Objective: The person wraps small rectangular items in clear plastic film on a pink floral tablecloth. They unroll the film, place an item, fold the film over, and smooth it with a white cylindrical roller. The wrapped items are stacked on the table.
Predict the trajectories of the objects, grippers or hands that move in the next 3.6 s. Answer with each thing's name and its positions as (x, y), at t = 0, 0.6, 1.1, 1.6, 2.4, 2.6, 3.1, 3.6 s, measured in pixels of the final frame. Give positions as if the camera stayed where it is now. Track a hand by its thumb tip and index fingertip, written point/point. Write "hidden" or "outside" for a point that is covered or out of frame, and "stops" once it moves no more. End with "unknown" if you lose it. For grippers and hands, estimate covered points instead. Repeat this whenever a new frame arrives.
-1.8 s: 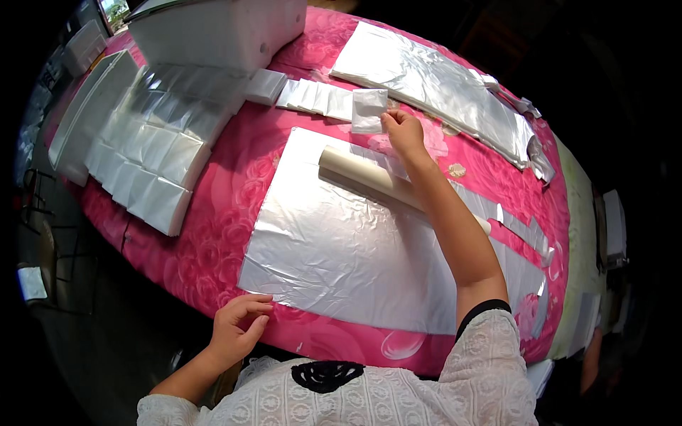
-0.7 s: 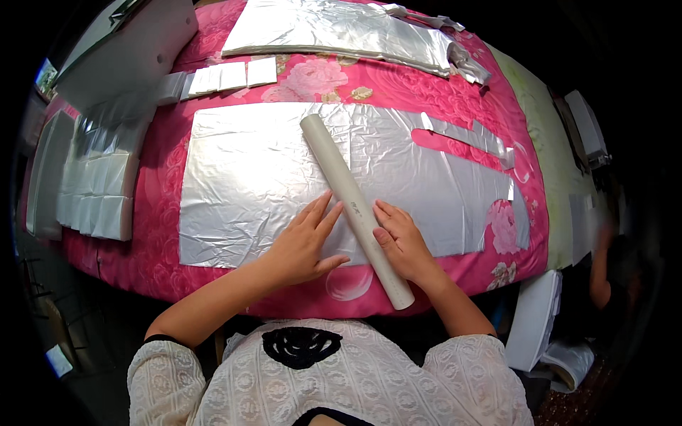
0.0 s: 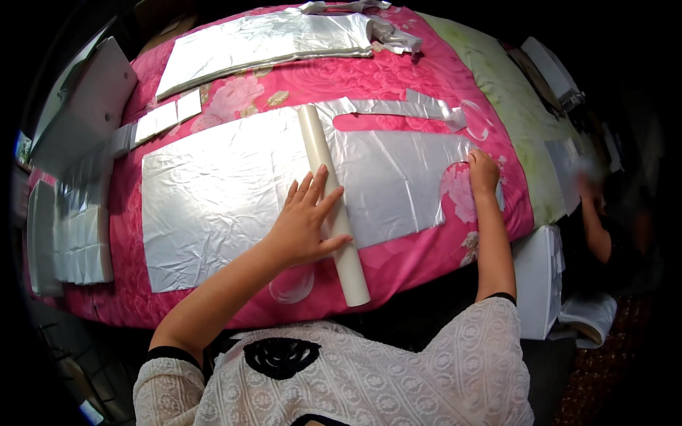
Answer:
clear plastic bag: (304, 186) (307, 187) (306, 187) (309, 208) (308, 214) (313, 213) (307, 208) (312, 205)
left hand: (344, 238)/(341, 189) (345, 238)/(345, 190) (349, 239)/(349, 190) (267, 223)/(288, 231) (297, 247)/(297, 243) (287, 240)/(295, 238) (321, 245)/(320, 250) (313, 239)/(318, 241)
right hand: (471, 155)/(472, 152) (485, 159)/(487, 156) (476, 142)/(479, 142) (300, 310)/(280, 267) (295, 266)/(303, 251) (374, 225)/(370, 214) (346, 264)/(360, 234) (383, 221)/(385, 223)

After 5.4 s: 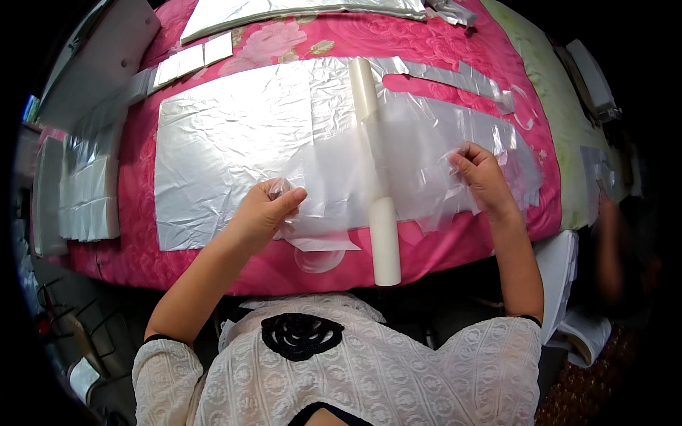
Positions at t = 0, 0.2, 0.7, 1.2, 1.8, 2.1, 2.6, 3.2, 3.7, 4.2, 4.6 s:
white cylindrical roller: (375, 166) (375, 166) (377, 168) (383, 164) (379, 157) (377, 153) (377, 153) (377, 153) (331, 161) (193, 186) (172, 195)
clear plastic bag: (336, 170) (343, 164) (317, 156) (312, 149) (306, 143) (300, 142) (297, 136) (263, 148) (257, 153) (192, 172) (173, 175)
left hand: (304, 192)/(294, 199) (290, 182)/(280, 187) (220, 179)/(217, 181) (271, 158)/(276, 130) (360, 191)/(356, 144) (359, 191)/(353, 145) (363, 192)/(357, 149) (379, 193)/(370, 145) (268, 200)/(263, 155) (191, 275)/(169, 248) (196, 288)/(189, 255)
right hand: (453, 156)/(450, 158) (549, 155)/(548, 157) (375, 260)/(399, 259) (387, 256)/(408, 256) (366, 105)/(372, 121) (436, 46)/(422, 48) outside (292, 181)/(279, 132) (310, 234)/(293, 201) (193, 212)/(179, 188) (160, 192)/(173, 145)

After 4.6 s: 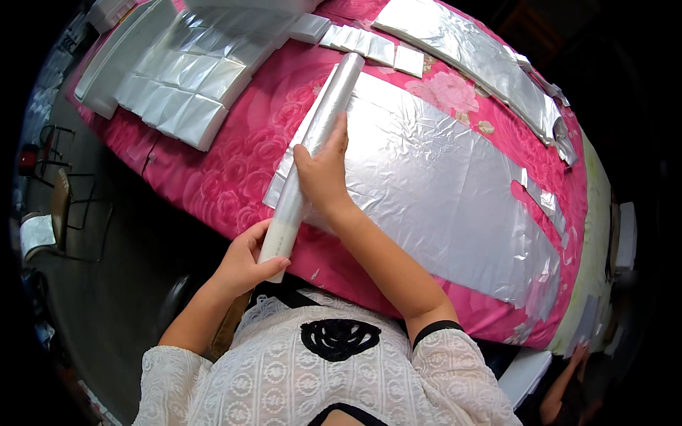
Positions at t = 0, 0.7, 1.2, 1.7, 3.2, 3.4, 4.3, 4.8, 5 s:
white cylindrical roller: (309, 160) (367, 185) (339, 234) (333, 240) (389, 219) (385, 230) (397, 204) (432, 137) (432, 137)
clear plastic bag: (318, 141) (383, 162) (359, 219) (355, 223) (400, 176) (392, 181) (381, 219) (382, 215) (379, 227)
left hand: (290, 264)/(284, 223) (326, 248)/(334, 242) (301, 289)/(308, 288) (293, 297)/(301, 289) (359, 302)/(377, 250) (368, 313)/(383, 262) (362, 308)/(382, 263) (343, 293)/(356, 279) (351, 289)/(355, 279)
right hand: (298, 148)/(332, 114) (347, 178)/(360, 167) (434, 136)/(434, 132) (409, 168)/(410, 171) (438, 130)/(439, 122) (395, 230)/(395, 198) (397, 208)/(396, 185) (406, 204)/(393, 187) (396, 239)/(380, 222)

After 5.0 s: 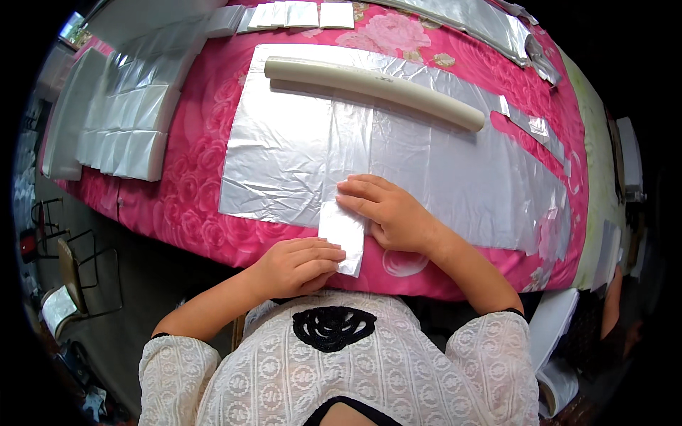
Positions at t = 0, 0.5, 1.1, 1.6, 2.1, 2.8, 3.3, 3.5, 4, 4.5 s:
clear plastic bag: (345, 202) (343, 193) (351, 150) (350, 151) (351, 182) (341, 160) (351, 159) (354, 157) (315, 217) (281, 271)
left hand: (332, 276)/(332, 265) (319, 215)/(340, 185) unknown
right hand: (368, 210)/(344, 197) (365, 203)/(355, 191) (361, 163)/(368, 164) (364, 174)/(354, 137) (369, 194)/(356, 185) (361, 164)/(366, 177) (360, 163)/(370, 180) (363, 174)/(374, 179) (306, 180)/(309, 136) (276, 262)/(270, 248)

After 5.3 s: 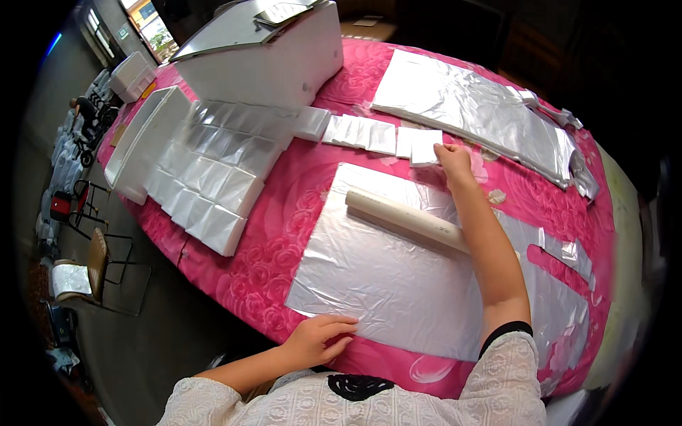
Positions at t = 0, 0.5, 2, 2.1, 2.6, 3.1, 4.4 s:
white cylindrical roller: (428, 227) (428, 227) (490, 321) (492, 322) (500, 325) (491, 317) (488, 318)
clear plastic bag: (426, 277) (426, 277) (452, 273) (458, 276) (454, 289) (436, 275) (448, 277)
left hand: (349, 341)/(355, 330) (348, 344)/(355, 333) (466, 357)/(494, 318) (467, 356)/(496, 318) (432, 287)/(429, 283) (375, 254)/(373, 259) (476, 315)/(489, 284)
right hand: (432, 144)/(433, 146) (421, 146)/(436, 139) (574, 317)/(579, 316) (576, 317)/(581, 316) (439, 387)/(460, 367) (458, 383)/(470, 384) (514, 247)/(505, 255)

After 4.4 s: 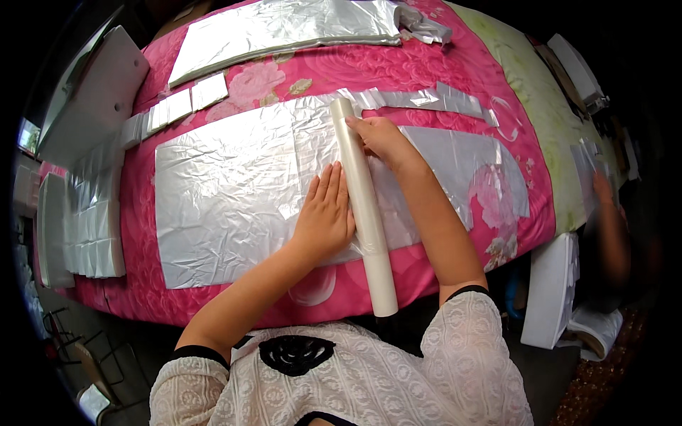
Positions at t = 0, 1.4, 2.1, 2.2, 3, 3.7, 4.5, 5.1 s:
white cylindrical roller: (364, 204) (365, 199) (365, 199) (365, 199) (365, 199) (350, 205) (188, 229) (177, 226)
clear plastic bag: (288, 186) (278, 178) (253, 194) (254, 194) (257, 191) (246, 199) (189, 207) (186, 197)
left hand: (346, 208)/(340, 171) (351, 208)/(343, 170) (264, 243)/(242, 200) (265, 243)/(241, 199) (266, 249)/(242, 205) (203, 223)/(194, 207) (212, 306)/(178, 280) (190, 332)/(218, 297)
right hand: (348, 121)/(350, 134) (190, 253)/(175, 204) (263, 216)/(253, 199) (263, 215)/(252, 200) (403, 55)/(405, 57) (354, 239)/(344, 194) (185, 250)/(169, 223) (150, 228)/(171, 199)

